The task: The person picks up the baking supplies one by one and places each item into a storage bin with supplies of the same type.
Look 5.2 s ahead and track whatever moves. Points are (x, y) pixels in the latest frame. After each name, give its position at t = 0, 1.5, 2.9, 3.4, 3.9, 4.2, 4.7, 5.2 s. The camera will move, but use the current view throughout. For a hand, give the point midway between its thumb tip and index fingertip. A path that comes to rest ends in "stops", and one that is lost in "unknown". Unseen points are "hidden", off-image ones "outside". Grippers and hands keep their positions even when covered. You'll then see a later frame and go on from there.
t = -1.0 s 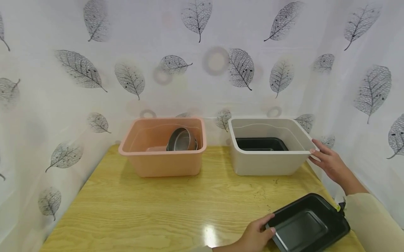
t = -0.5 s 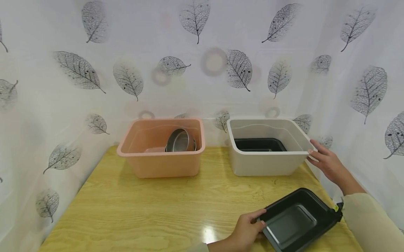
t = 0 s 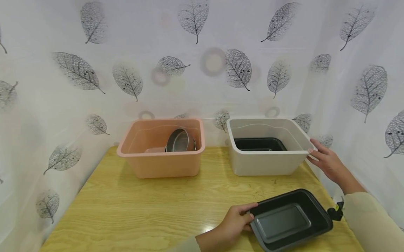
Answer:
black rectangular loaf pan: (288, 219) (265, 193) (269, 144) (268, 130) (265, 132) (264, 134) (261, 140) (259, 142)
left hand: (257, 212) (231, 185) (235, 138) (239, 123) (243, 121) (244, 122) (248, 128) (246, 124)

